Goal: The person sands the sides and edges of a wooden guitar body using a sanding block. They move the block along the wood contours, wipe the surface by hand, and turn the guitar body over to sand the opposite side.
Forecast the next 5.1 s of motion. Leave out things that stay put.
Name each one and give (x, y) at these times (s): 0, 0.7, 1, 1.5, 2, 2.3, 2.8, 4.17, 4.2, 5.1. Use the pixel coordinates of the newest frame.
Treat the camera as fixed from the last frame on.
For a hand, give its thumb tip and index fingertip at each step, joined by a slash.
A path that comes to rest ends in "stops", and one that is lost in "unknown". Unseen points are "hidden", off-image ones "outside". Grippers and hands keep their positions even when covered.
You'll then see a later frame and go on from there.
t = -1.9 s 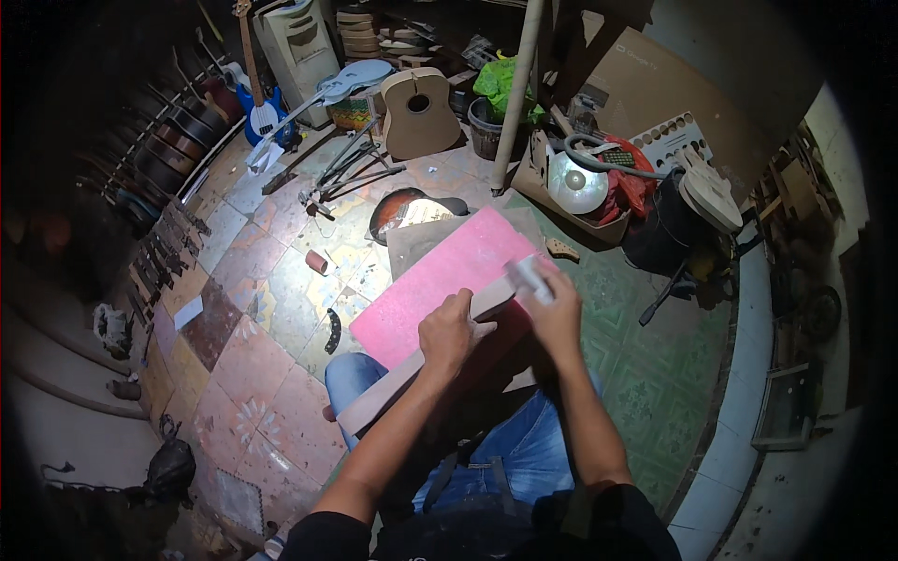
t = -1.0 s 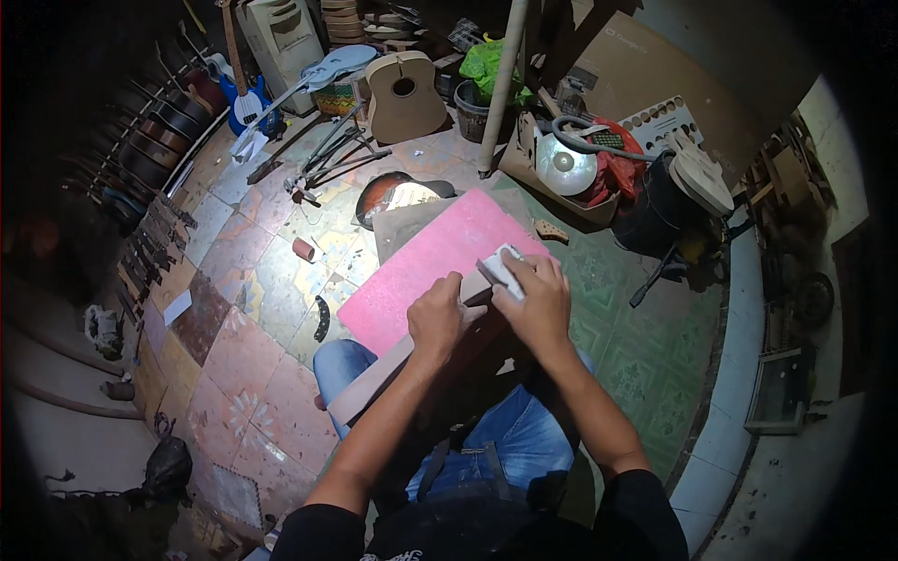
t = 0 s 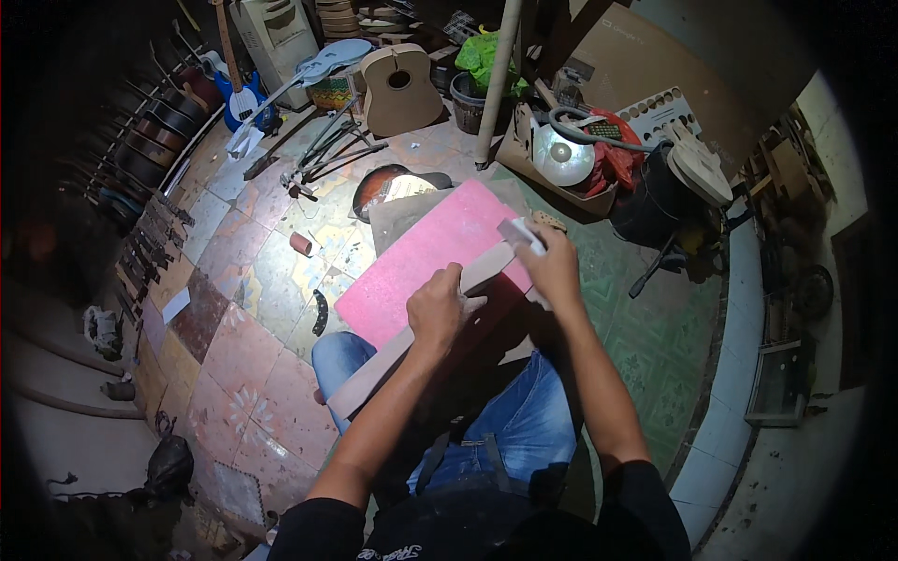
sanding block with sandpaper: (523, 237) (497, 256) (492, 261) (529, 237) (513, 246) (517, 244) (486, 264) (494, 255) (485, 266) (484, 277)
right hand: (508, 259)/(517, 232) (496, 273)/(503, 243) (493, 279)/(501, 244) (512, 259)/(523, 233) (509, 257)/(519, 231) (506, 253)/(514, 228) (493, 272)/(504, 243) (507, 258)/(517, 233) (494, 271)/(505, 242) (494, 283)/(507, 252)

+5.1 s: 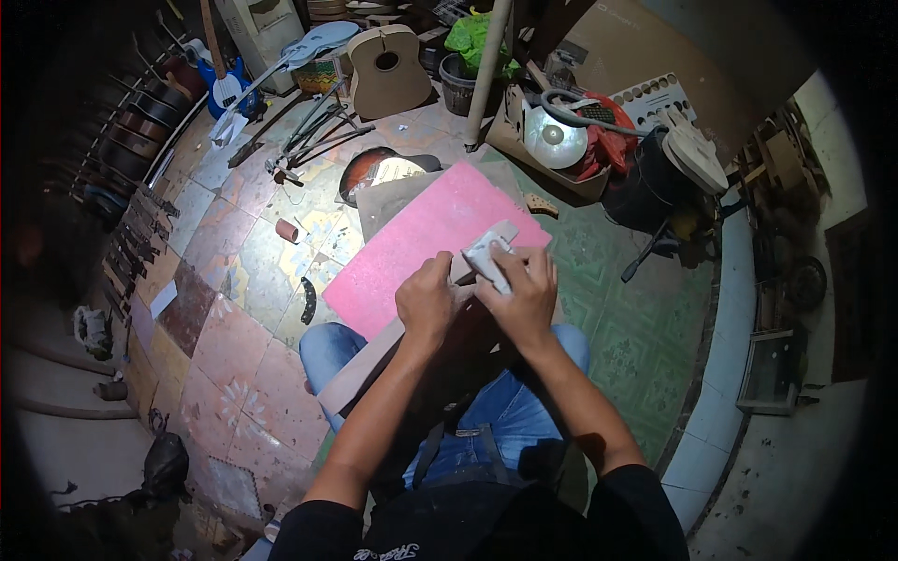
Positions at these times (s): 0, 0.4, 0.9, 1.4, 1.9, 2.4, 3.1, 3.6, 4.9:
sanding block with sandpaper: (488, 262) (536, 228) (499, 247) (510, 241) (523, 234) (506, 234) (528, 231) (501, 239) (529, 228)
right hand: (498, 268)/(513, 236) (518, 245)/(536, 221) (495, 259)/(521, 244) (505, 234)/(522, 226) (514, 230)/(520, 224) (511, 234)/(522, 217) (518, 230)/(524, 220) (504, 239)/(520, 221) (508, 233)/(525, 224)

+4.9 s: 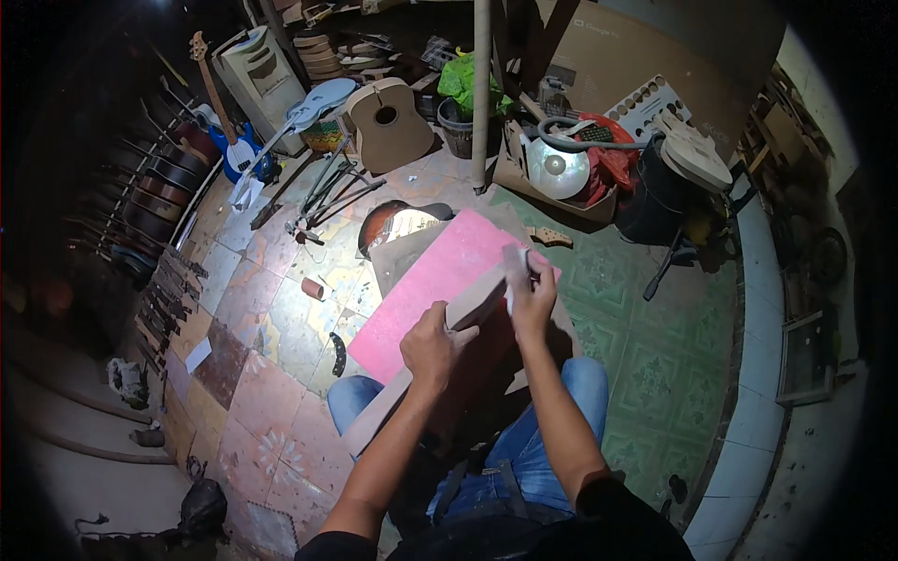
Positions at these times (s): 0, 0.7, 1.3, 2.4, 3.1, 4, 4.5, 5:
sanding block with sandpaper: (516, 273) (506, 263) (492, 274) (514, 261) (513, 280) (485, 278) (515, 279) (505, 275)
left hand: (472, 330)/(439, 312) (466, 328)/(436, 312) (464, 331)/(435, 313) (468, 329)/(439, 311) (466, 323)/(433, 311) (455, 322)/(421, 310) (463, 319)/(431, 308) (463, 318)/(429, 307)
right hand: (496, 283)/(513, 270) (502, 266)/(508, 257) (497, 277)/(501, 260) (501, 274)/(511, 258) (505, 276)/(508, 274) (485, 281)/(498, 270) (504, 275)/(513, 272) (493, 274)/(506, 264)

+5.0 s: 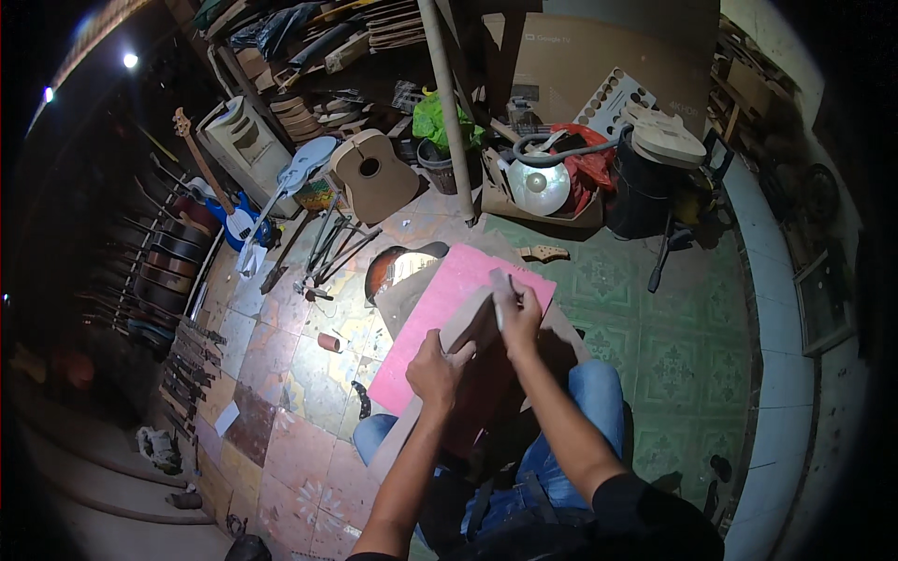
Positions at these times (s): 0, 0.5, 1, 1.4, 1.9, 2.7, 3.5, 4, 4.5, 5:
wooden guitar body: (445, 391) (440, 393) (445, 392) (445, 391) (450, 391) (458, 385) (467, 378) (455, 387) (444, 396) (444, 396)
sanding block with sandpaper: (504, 296) (464, 329) (510, 292) (502, 293) (508, 288) (522, 388) (524, 387) (531, 391) (527, 435) (529, 451)
left hand: (471, 343)/(438, 338) (470, 344)/(437, 342) (476, 346)/(443, 337) (475, 345)/(444, 340) (481, 344)/(450, 338) (464, 331)/(448, 311) (457, 326)/(449, 306) (468, 327)/(451, 315) (509, 425)/(495, 401) (510, 443)/(517, 417)
right hand: (492, 297)/(504, 286) (470, 331)/(485, 304) (504, 297)/(510, 289) (500, 296)/(506, 278) (496, 305)/(505, 282) (514, 364)/(511, 374) (522, 367)/(519, 371) (524, 373)/(520, 375) (534, 401)/(510, 405) (532, 427)/(511, 431)

